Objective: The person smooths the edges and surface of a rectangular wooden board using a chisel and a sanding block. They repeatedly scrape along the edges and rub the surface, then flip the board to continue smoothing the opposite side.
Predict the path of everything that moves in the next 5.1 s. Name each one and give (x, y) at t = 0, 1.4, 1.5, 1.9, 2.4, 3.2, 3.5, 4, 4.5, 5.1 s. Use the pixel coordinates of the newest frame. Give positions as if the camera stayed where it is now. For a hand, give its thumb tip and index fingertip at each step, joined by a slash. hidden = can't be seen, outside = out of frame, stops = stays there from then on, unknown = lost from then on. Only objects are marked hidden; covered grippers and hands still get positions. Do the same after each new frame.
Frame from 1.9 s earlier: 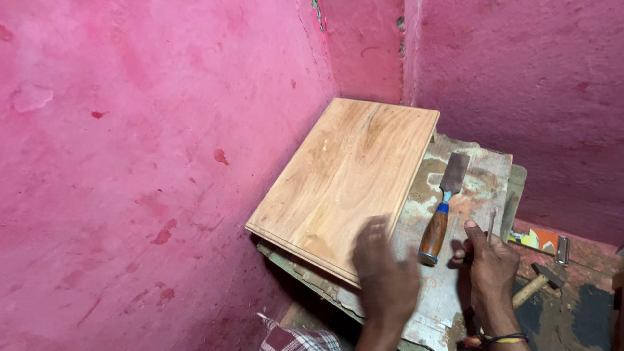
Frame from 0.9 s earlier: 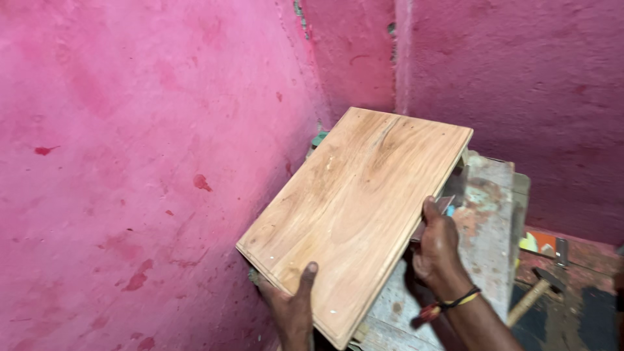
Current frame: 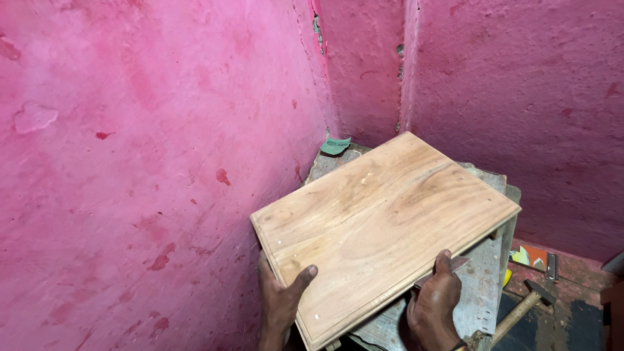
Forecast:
rectangular wooden board with feet: (376, 228) (420, 219) (421, 218) (420, 221) (421, 215) (417, 215) (414, 222) stops
wide chisel with wooden handle and blue band: (463, 311) (463, 311) (463, 311) (463, 311) (463, 311) (463, 311) (463, 311) (463, 311) (447, 315) (417, 297)
folded brown sandpaper strip: (441, 272) (429, 289) (430, 290) (598, 257) (569, 267) (513, 296) (554, 264) (520, 266) (496, 284) (450, 312)
left hand: (316, 269)/(274, 245) (345, 298)/(338, 225) (336, 288)/(339, 226) (334, 276)/(347, 227) (316, 257)/(359, 219) (304, 221)/(318, 183) (364, 285)/(354, 240) (447, 321)/(429, 278) (451, 305)/(427, 296) (403, 301)/(386, 288)
right hand: (449, 253)/(429, 248) (431, 257)/(419, 263) (429, 266)/(416, 278) (576, 252)/(574, 259) (544, 266)/(527, 272) (497, 294)/(488, 314) (534, 262)/(522, 274) (531, 256)/(510, 261) (502, 275)/(499, 282) (449, 295)/(449, 305)

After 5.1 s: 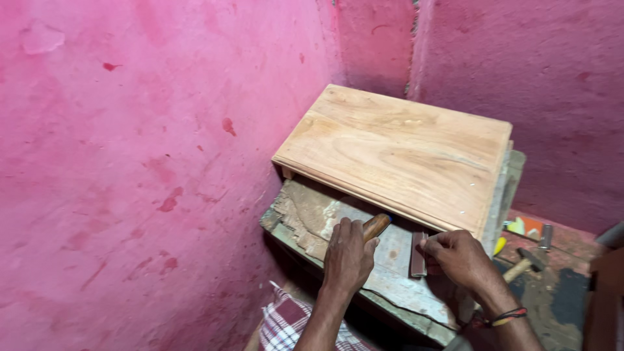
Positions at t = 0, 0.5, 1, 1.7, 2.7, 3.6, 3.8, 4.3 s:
wide chisel with wooden handle and blue band: (384, 219) (278, 258) (365, 175) (478, 262) (473, 252) (474, 244) (476, 246) (462, 238)
folded brown sandpaper strip: (419, 254) (397, 247) stops
left hand: (377, 242)/(363, 230) (276, 284)/(264, 285) (374, 253)/(365, 239) (416, 229)/(410, 226) (410, 225)/(415, 228) (407, 217)/(413, 224) (409, 224)/(412, 228) (393, 217)/(398, 219)
right hand: (421, 241)/(420, 251) (350, 240)/(345, 270) (378, 165)/(385, 182) (498, 277)/(478, 238) (516, 291)/(490, 260) (514, 283)/(483, 254) (507, 282)/(481, 254) (511, 291)/(478, 254)

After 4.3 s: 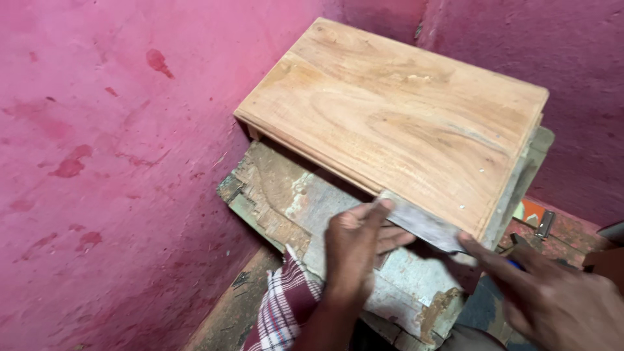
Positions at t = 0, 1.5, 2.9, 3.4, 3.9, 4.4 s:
wide chisel with wooden handle and blue band: (478, 253) (499, 267) (549, 265) (519, 257) (521, 265) (492, 252)
left hand: (386, 203)/(392, 204) (415, 215)/(417, 222) (523, 293)/(446, 225) (503, 285)/(430, 217) (501, 290)/(435, 222) (476, 282)/(418, 215)
right hand: (515, 301)/(483, 253) (526, 306)/(501, 265) (545, 284)/(557, 237) (544, 291)/(548, 246) (543, 303)/(545, 263) (526, 299)/(524, 264)

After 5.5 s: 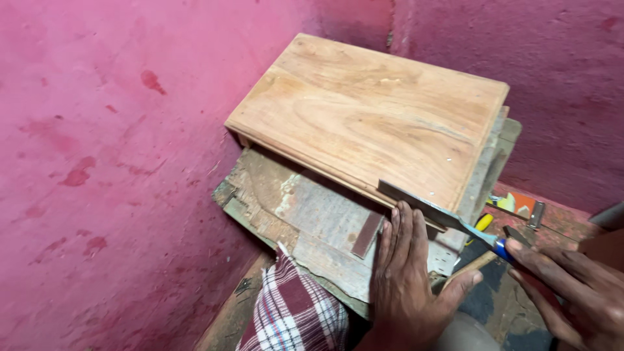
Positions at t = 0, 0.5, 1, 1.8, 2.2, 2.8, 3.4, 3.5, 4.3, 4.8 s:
wide chisel with wooden handle and blue band: (486, 239) (468, 231) (465, 231) (448, 219) (454, 225) (474, 235) (445, 223) (463, 234) (469, 235) (454, 222)
left hand: (476, 277)/(413, 210) (466, 275)/(404, 208) (466, 280)/(403, 212) (460, 269)/(393, 207) (471, 276)/(402, 209) (483, 288)/(414, 220) (458, 275)/(393, 211) (469, 286)/(405, 219) (478, 294)/(412, 221) (468, 279)/(402, 212)
right hand: (506, 266)/(505, 233) (506, 269)/(500, 238) (509, 276)/(500, 238) (491, 262)/(481, 226) (493, 269)/(482, 233) (500, 266)/(495, 230) (486, 265)/(479, 232) (491, 264)/(484, 225) (491, 267)/(485, 228) (492, 261)/(488, 230)

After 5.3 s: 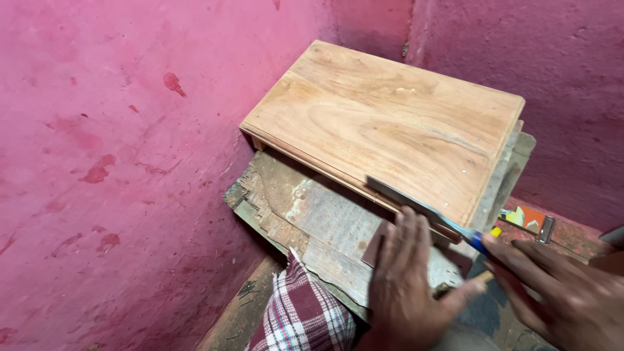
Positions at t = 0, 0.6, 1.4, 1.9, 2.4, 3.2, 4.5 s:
wide chisel with wooden handle and blue band: (464, 233) (474, 237) (471, 232) (478, 241) (475, 236) (465, 229) (458, 222)
left hand: (479, 287)/(414, 217) (489, 299)/(422, 226) (487, 298)/(422, 224) (487, 303)/(423, 230) (493, 300)/(426, 226) (488, 299)/(422, 225) (479, 285)/(410, 214)
right hand: (504, 284)/(496, 243) (508, 276)/(501, 243) (508, 272)/(503, 240) (510, 282)/(498, 245) (508, 276)/(497, 237) (505, 272)/(497, 236) (484, 257)/(473, 223)

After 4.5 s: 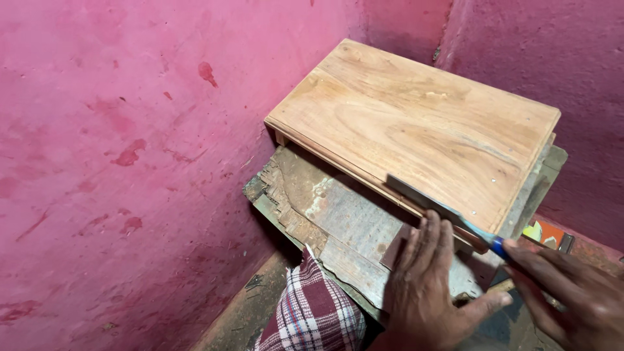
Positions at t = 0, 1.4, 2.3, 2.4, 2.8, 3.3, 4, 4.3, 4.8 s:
wide chisel with wooden handle and blue band: (485, 237) (507, 277) (497, 273) (497, 274) (493, 274) (501, 277) (498, 274) (503, 274) (496, 272)
left hand: (505, 303)/(435, 225) (435, 232)/(445, 247) (427, 227)/(431, 241) (425, 228)/(428, 240) (423, 227)/(425, 236) (428, 229)/(430, 241) (425, 226)/(431, 239) (428, 225)/(430, 238) (423, 223)/(431, 239)
right hand: (508, 276)/(500, 239) (544, 320)/(543, 289) (537, 312)/(535, 286) (539, 312)/(539, 285) (531, 308)/(533, 283) (538, 308)/(541, 283) (538, 307)/(538, 280) (540, 306)/(540, 278) (533, 304)/(535, 279)

